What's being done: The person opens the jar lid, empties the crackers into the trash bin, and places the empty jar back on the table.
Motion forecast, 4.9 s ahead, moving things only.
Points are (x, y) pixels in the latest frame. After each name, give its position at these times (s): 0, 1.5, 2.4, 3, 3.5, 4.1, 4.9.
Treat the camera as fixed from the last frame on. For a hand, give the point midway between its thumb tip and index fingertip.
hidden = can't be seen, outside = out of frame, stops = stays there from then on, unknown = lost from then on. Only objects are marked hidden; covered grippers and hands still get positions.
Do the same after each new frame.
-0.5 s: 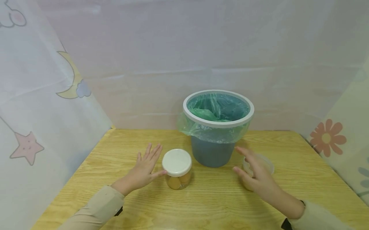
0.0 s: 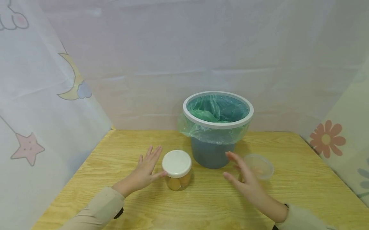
left hand: (168, 160) (168, 160) (166, 161) (166, 160) (167, 159) (168, 153) (172, 159)
right hand: (229, 163) (208, 169) (198, 172) (192, 171) (188, 169) (184, 169) (183, 169)

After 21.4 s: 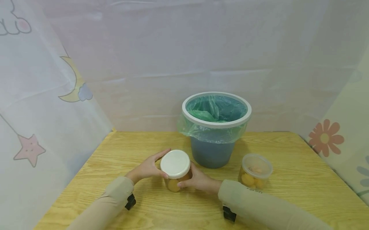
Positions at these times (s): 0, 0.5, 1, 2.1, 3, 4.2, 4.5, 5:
white jar lid: (175, 163) (173, 161) (162, 162) (145, 163) (140, 169) (142, 178) stops
clear jar of crackers: (177, 180) (177, 178) (178, 175) (176, 173) stops
left hand: (174, 163) (171, 161) (160, 162) (143, 164) (138, 169) (141, 178) (142, 180) (146, 170)
right hand: (184, 171) (184, 170) (185, 171) (185, 171) (185, 168) (184, 165) stops

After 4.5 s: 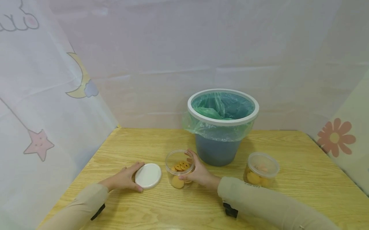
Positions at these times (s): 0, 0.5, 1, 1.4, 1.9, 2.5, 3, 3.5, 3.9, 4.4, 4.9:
clear jar of crackers: (180, 169) (182, 168) (183, 170) (182, 170) (185, 167) (189, 168) (192, 171) (196, 172) (201, 173) (205, 173) (208, 173)
left hand: (147, 176) (150, 167) (152, 165) (152, 165) (152, 163) (156, 149) (162, 140) (167, 134) (170, 128) (174, 124) (179, 120)
right hand: (187, 162) (189, 161) (190, 163) (190, 163) (192, 159) (196, 159) (200, 160) (204, 161) (208, 161) (213, 160) (217, 158)

